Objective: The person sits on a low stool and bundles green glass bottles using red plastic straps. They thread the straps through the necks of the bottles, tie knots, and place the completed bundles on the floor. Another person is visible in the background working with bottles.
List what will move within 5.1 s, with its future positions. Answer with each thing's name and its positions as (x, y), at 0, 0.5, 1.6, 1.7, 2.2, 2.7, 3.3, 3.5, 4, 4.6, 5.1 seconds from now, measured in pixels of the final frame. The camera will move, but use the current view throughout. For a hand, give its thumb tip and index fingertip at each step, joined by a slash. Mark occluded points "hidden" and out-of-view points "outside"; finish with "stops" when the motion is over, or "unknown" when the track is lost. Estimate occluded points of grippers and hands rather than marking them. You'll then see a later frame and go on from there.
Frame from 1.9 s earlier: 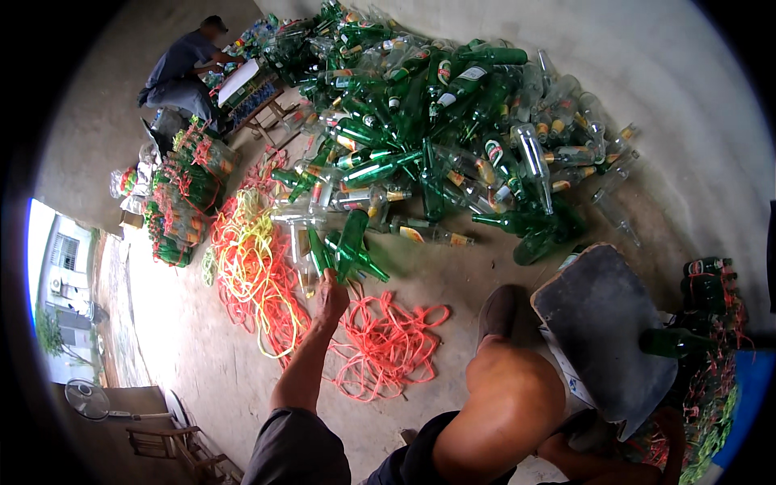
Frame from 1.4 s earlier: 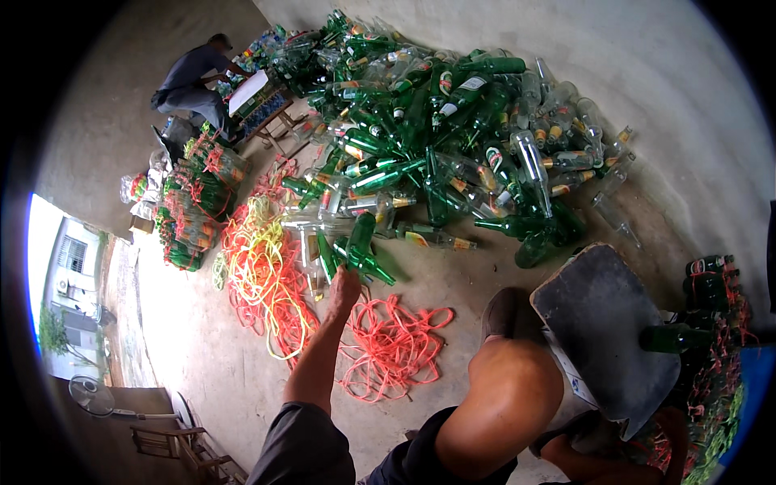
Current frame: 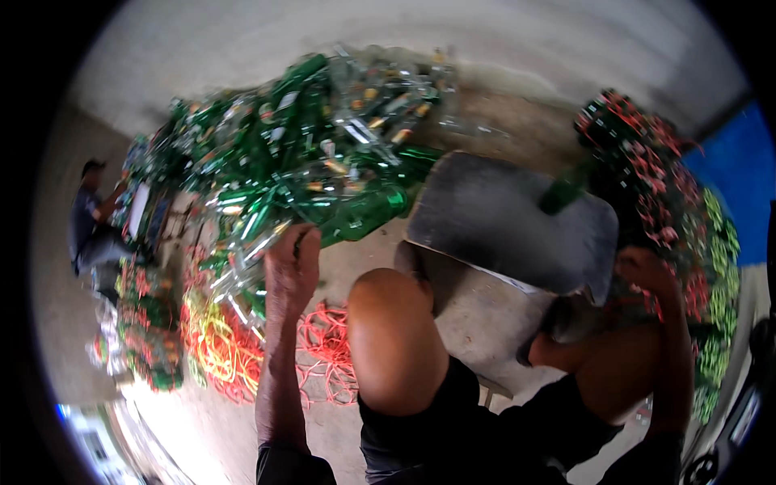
green glass bottle: (361, 215) (514, 223) hidden hidden hidden hidden hidden hidden hidden hidden hidden
left hand: (311, 232)/(313, 229) (510, 192)/(493, 190) (589, 233)/(583, 222) (582, 236)/(575, 225) (581, 234)/(573, 220) (587, 241)/(577, 219) (586, 240)/(580, 224) (585, 240)/(582, 226) (588, 240)/(587, 223) stops
right hand: (620, 269)/(618, 265) (598, 249)/(603, 235) (592, 221)/(601, 220) (592, 215)/(599, 214) (597, 206)/(609, 213) (598, 204)/(607, 209) (600, 204)/(608, 208) (601, 205)/(605, 203) (606, 222)/(606, 214) (612, 236)/(611, 227) (616, 242)/(613, 232)

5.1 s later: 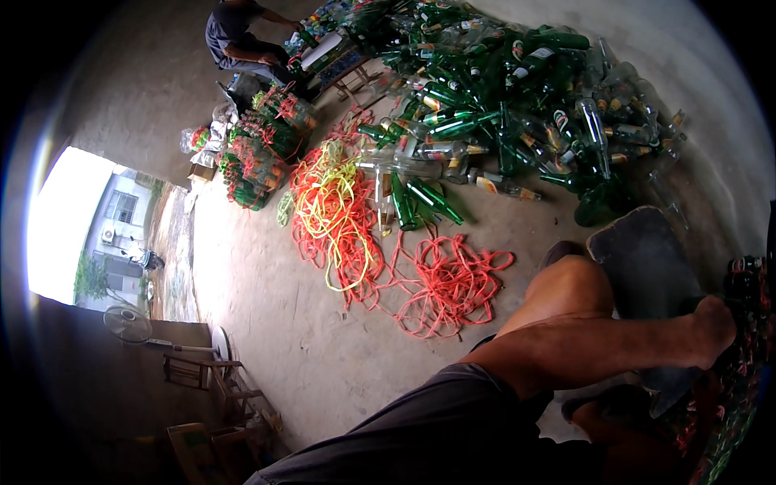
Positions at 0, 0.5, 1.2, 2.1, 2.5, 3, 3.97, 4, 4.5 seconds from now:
left hand: (704, 358)/(710, 346) (704, 362)/(711, 348) (701, 365)/(710, 351) (701, 368)/(709, 355) (698, 375)/(706, 362) stops
right hand: (696, 383)/(700, 374) (696, 386)/(700, 374) (692, 389)/(697, 372) (691, 389)/(694, 386) (689, 389)/(692, 390) (689, 382)/(694, 374) (689, 386)/(692, 381) stops

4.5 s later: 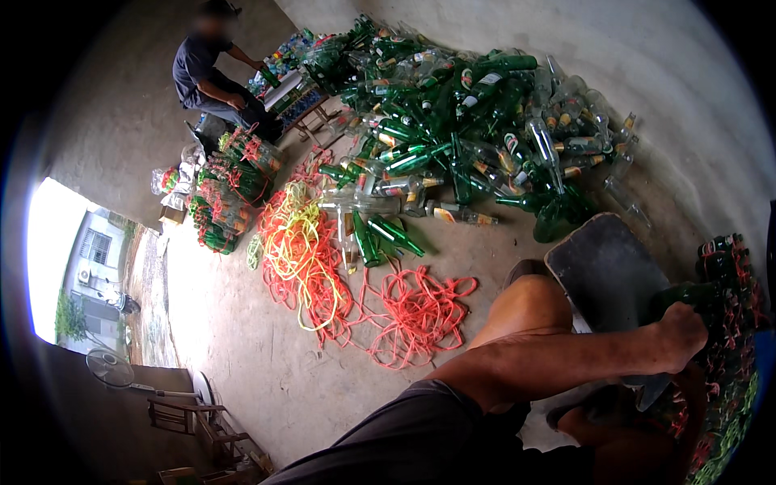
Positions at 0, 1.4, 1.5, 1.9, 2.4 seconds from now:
left hand: (677, 360)/(679, 350) (687, 334)/(685, 319) (684, 318)/(684, 300) (680, 305)/(684, 284) (682, 293)/(683, 275)
right hand: (674, 373)/(675, 373) (675, 380)/(678, 374) (672, 375)/(676, 368) (673, 376)/(678, 368) (695, 328)/(714, 315)

